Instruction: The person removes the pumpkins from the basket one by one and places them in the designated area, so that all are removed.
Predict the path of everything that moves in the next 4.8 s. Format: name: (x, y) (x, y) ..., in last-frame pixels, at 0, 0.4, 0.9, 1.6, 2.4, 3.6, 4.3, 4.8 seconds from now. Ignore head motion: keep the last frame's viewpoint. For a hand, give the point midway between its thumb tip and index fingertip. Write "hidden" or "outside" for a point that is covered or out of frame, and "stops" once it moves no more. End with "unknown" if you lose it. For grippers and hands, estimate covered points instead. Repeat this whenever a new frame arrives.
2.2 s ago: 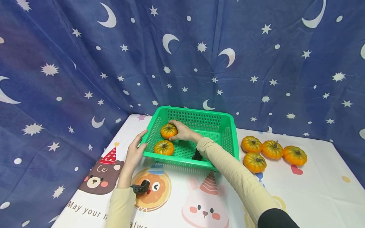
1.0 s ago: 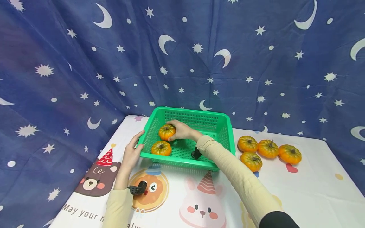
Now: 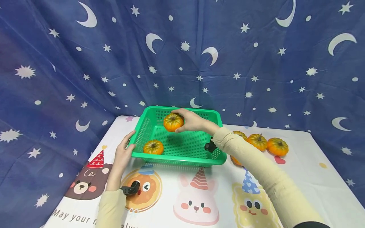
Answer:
small orange pumpkin: (173, 122) (180, 122) (192, 124) (210, 130) (232, 138) (262, 150) (266, 155) (266, 158)
right hand: (173, 122) (180, 121) (192, 123) (210, 130) (232, 137) (261, 150) (266, 154) (266, 157)

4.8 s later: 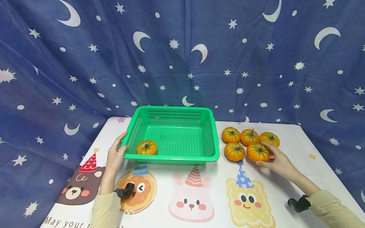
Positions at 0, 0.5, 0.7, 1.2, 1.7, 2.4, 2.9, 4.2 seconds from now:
right hand: (258, 152) (256, 153) (255, 153) (255, 153) (255, 154) (258, 148) (257, 143) (231, 130)

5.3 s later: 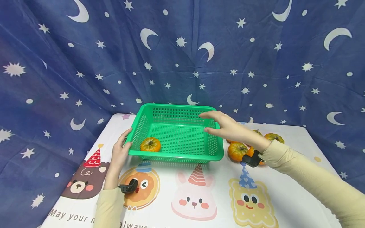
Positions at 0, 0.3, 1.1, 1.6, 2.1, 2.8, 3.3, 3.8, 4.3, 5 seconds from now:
right hand: (201, 123) (191, 122) (170, 124) (160, 128) (153, 131) (151, 137) (149, 142) (150, 145) (150, 146) (155, 142)

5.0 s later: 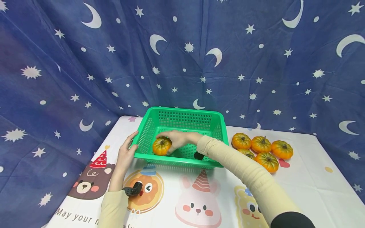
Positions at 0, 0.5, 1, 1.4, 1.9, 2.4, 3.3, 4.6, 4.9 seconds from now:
small orange pumpkin: (162, 146) (171, 142) (182, 139) (193, 138) (206, 139) (220, 138) (246, 144) (285, 154) (289, 157)
right hand: (161, 146) (170, 141) (181, 139) (192, 137) (204, 138) (219, 138) (247, 144) (284, 153) (289, 157)

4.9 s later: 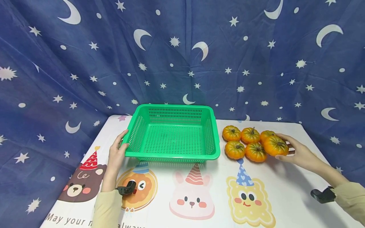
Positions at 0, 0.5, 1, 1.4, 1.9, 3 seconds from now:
small orange pumpkin: (275, 146) (278, 151) (279, 153) stops
right hand: (275, 146) (278, 150) (279, 153) (278, 154) (278, 155) (279, 144)

